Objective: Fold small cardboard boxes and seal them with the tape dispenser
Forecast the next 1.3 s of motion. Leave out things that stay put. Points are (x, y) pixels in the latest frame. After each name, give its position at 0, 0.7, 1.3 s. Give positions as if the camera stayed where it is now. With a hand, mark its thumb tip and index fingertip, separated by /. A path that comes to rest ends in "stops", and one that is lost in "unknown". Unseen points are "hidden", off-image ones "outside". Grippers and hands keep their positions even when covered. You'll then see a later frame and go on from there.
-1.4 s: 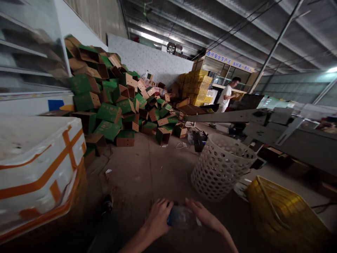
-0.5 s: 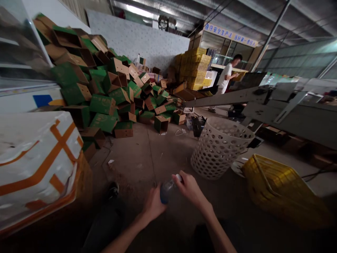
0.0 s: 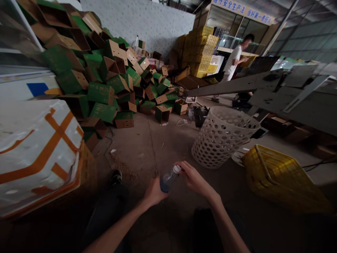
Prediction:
left hand: (168, 192)/(166, 180) (172, 197)/(169, 188) (166, 190)/(162, 180)

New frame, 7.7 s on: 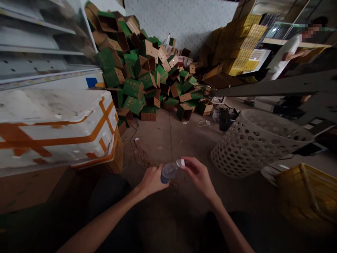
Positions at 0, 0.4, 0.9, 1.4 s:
left hand: (168, 180)/(164, 170) (166, 185)/(164, 173) (171, 186)/(167, 174) (176, 186)/(174, 162)
right hand: (183, 167)/(181, 159) (179, 169)/(175, 163) (178, 162)/(182, 169) (178, 157)/(184, 170)

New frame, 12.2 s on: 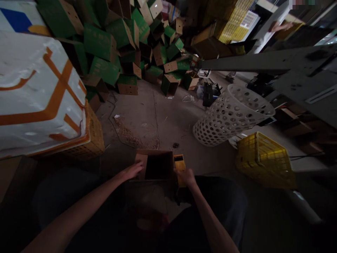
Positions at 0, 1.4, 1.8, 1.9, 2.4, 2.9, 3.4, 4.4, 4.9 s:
small brown cardboard box: (155, 166) (150, 165) (157, 164) (159, 163) (160, 164) (162, 164) (162, 165) (163, 167) (163, 168)
yellow tape dispenser: (180, 169) (161, 163) (163, 166) (164, 164) (173, 144) (178, 143) (176, 145) (168, 153) (169, 153)
left hand: (140, 175)/(144, 171) (151, 184)/(155, 181) (150, 179)/(156, 178) (151, 177)/(157, 175) unknown
right hand: (177, 170)/(180, 172) (165, 172)/(166, 163) (168, 177)/(169, 168) (168, 175)/(170, 168) (173, 153)/(177, 149) (177, 147)/(179, 145) (176, 150)/(177, 148) (169, 159)/(172, 157) (169, 160)/(173, 157)

